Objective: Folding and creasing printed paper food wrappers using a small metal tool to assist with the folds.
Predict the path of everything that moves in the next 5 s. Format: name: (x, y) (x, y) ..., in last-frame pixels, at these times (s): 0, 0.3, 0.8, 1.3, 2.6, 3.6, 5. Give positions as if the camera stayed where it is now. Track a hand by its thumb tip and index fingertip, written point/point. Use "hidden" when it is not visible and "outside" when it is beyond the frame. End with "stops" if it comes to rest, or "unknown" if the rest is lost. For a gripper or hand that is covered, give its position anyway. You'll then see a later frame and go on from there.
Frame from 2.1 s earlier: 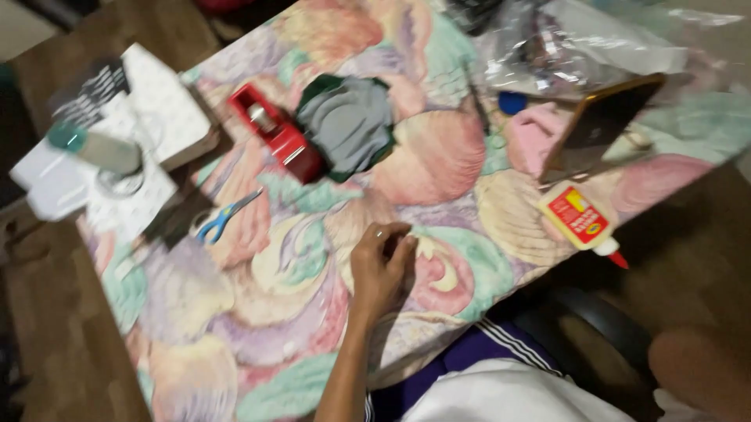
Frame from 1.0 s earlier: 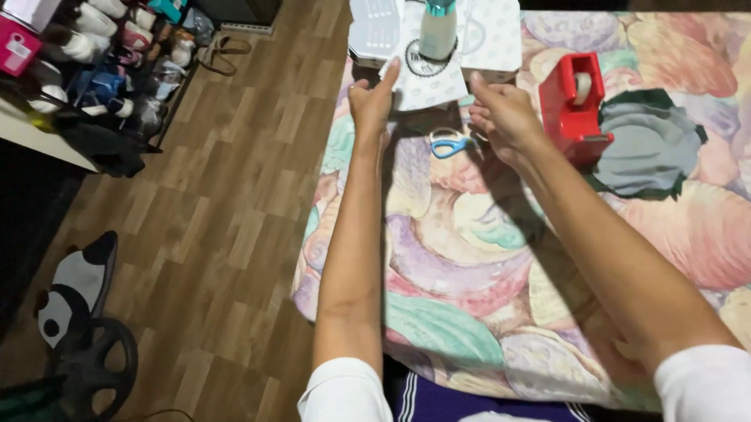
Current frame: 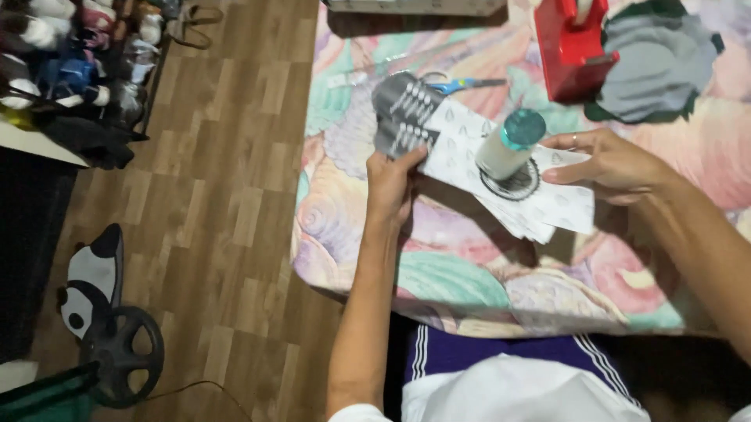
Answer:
translucent bottle with teal cap: (508, 144) (551, 215) (625, 184) (737, 189) (725, 202) stops
stack of folded shawarma wrappers: (479, 164) (510, 211) (526, 217) (533, 207) (528, 246) (520, 252) (465, 197)
left hand: (430, 148)/(421, 138) (462, 233)/(439, 217) (481, 257)/(504, 162) (474, 237)/(486, 174) (454, 305)/(442, 223) (457, 278)/(468, 230) (439, 253)/(433, 245)
right hand: (547, 176)/(535, 146) (594, 215)/(582, 185) (591, 222)/(617, 171) (695, 193)/outside (614, 292)/(625, 267) (554, 284)/(530, 212) (572, 280)/(595, 271)

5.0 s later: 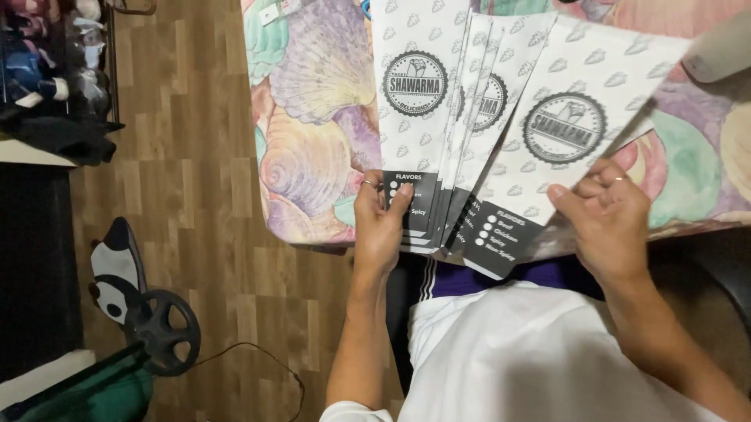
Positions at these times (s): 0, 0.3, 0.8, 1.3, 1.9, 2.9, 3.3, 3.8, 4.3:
stack of folded shawarma wrappers: (425, 117) (443, 112) (439, 114) (436, 119) (436, 123) (425, 117) (429, 113) (428, 108) (425, 104)
small bunch of folded shawarma wrappers: (557, 143) (614, 149) (605, 159) (600, 159) (605, 157) (603, 158) (589, 148) stops
left hand: (407, 184)/(401, 178) (419, 178)/(407, 162) (397, 168)/(388, 167) (384, 162)/(377, 165) (490, 245)/(476, 212) (394, 183)/(375, 175) (400, 168)/(371, 142) (389, 156)/(383, 141) (393, 149)/(395, 159)
right hand: (554, 188)/(577, 174) (613, 191)/(654, 170) (618, 198)/(649, 178) (613, 192)/(644, 174) (619, 188)/(649, 170) (630, 185)/(662, 163) (608, 179)/(637, 159) stops

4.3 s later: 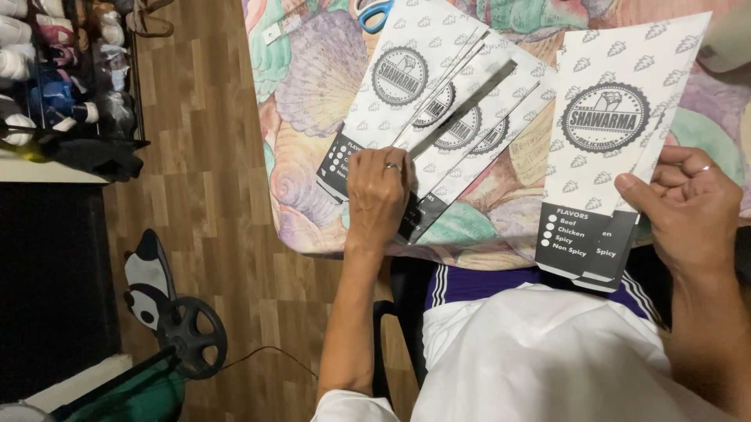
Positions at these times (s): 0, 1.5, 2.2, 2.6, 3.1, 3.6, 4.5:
stack of folded shawarma wrappers: (428, 111) (430, 121) (454, 117) (479, 131) (462, 122) (427, 116) (358, 152)
small bunch of folded shawarma wrappers: (602, 147) (599, 144) (601, 145) (600, 153) (596, 145) (590, 146) (531, 163)
left hand: (399, 157)/(401, 167) (418, 134)/(348, 102) (436, 155)/(404, 113) (480, 195)/(394, 121) (462, 187)/(408, 156) (440, 176)/(385, 139) (484, 188)/(468, 181)
right hand: (622, 179)/(651, 156) (621, 180)/(650, 156) (622, 179)/(651, 156) (618, 181)/(645, 158) (610, 187)/(645, 153) (598, 194)/(638, 147) (555, 193)/(592, 162)

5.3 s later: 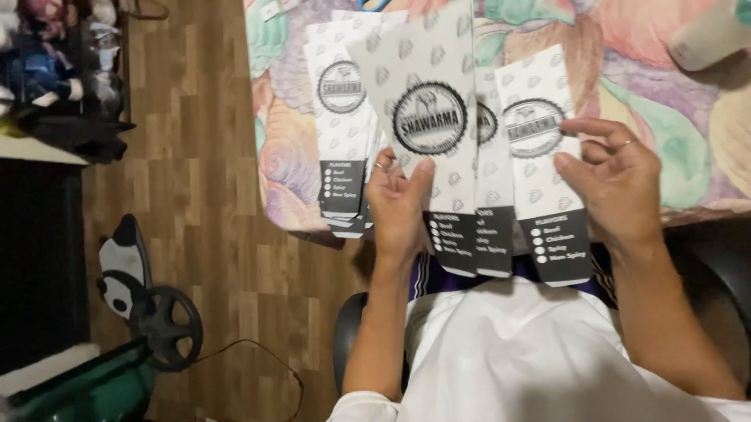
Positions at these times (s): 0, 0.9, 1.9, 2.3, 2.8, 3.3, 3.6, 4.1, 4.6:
stack of folded shawarma wrappers: (340, 117) (340, 117) (363, 116) (369, 121) (378, 149) (350, 165) (383, 148) (361, 156) (366, 188)
small bunch of folded shawarma wrappers: (481, 158) (561, 113) (519, 144) (525, 140) (421, 116) (461, 119) hidden hidden hidden
left hand: (424, 162)/(397, 150) (403, 151)/(395, 151) (382, 169)/(324, 119) (399, 174)/(333, 121) (389, 181)/(401, 160) (330, 200)/(393, 174) (412, 187)/(449, 176) (406, 203)/(428, 185) (301, 193)/(373, 161)
right hand: (548, 160)/(558, 126) (577, 128)/(616, 99) (519, 176)/(569, 110) (532, 167)/(557, 116) (464, 152)/(496, 40) (474, 147)/(497, 48) (426, 173)/(408, 99) (389, 181)/(379, 161) (390, 156)/(398, 157)

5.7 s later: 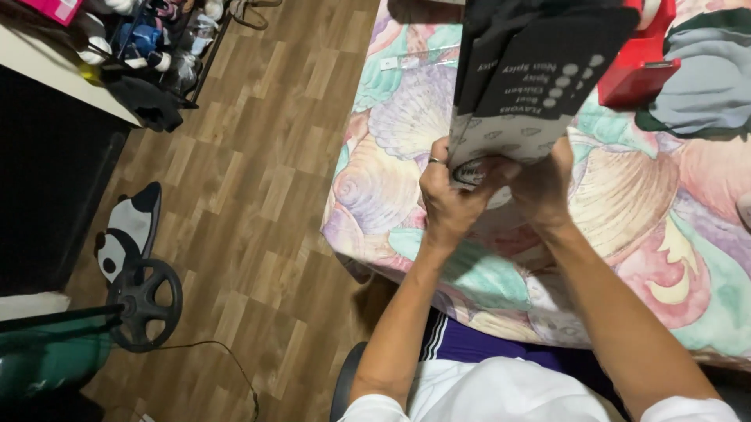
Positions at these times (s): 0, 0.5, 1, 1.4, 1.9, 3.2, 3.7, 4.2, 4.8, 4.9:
stack of folded shawarma wrappers: (516, 111) (510, 148) (489, 115) (468, 209) (403, 177) (396, 167) stops
bunch of unfolded shawarma wrapper sheets: hidden hidden hidden hidden hidden hidden hidden (568, 131) (605, 236) (605, 237)
left hand: (509, 166)/(467, 142) (494, 166)/(457, 125) (494, 168)/(456, 151) (443, 208)/(445, 178) (395, 180)/(381, 191) (439, 190)/(435, 179) (472, 163)/(464, 139) (430, 140)/(466, 145) (511, 252)/(506, 215) (509, 253)/(504, 219)
right hand: (482, 153)/(508, 126) (489, 169)/(510, 132) (508, 151)/(516, 131) (500, 205)/(461, 186) unknown

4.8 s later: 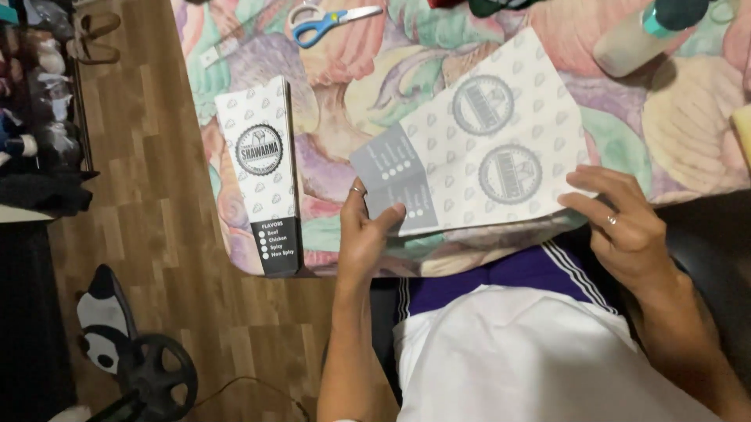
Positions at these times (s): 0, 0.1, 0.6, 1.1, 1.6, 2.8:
bunch of unfolded shawarma wrapper sheets: (481, 147) (482, 147) (487, 147) (498, 138) (490, 148) (483, 157)
left hand: (401, 204)/(387, 166) (401, 205)/(387, 171) (382, 184)/(375, 178) (385, 188)/(371, 171) (403, 216)/(386, 183) (418, 246)/(385, 186)
right hand: (613, 205)/(564, 197) (609, 203)/(563, 200) (576, 163)/(592, 123) (584, 146)/(608, 96) (523, 166)/(535, 161) (438, 237)/(433, 223)

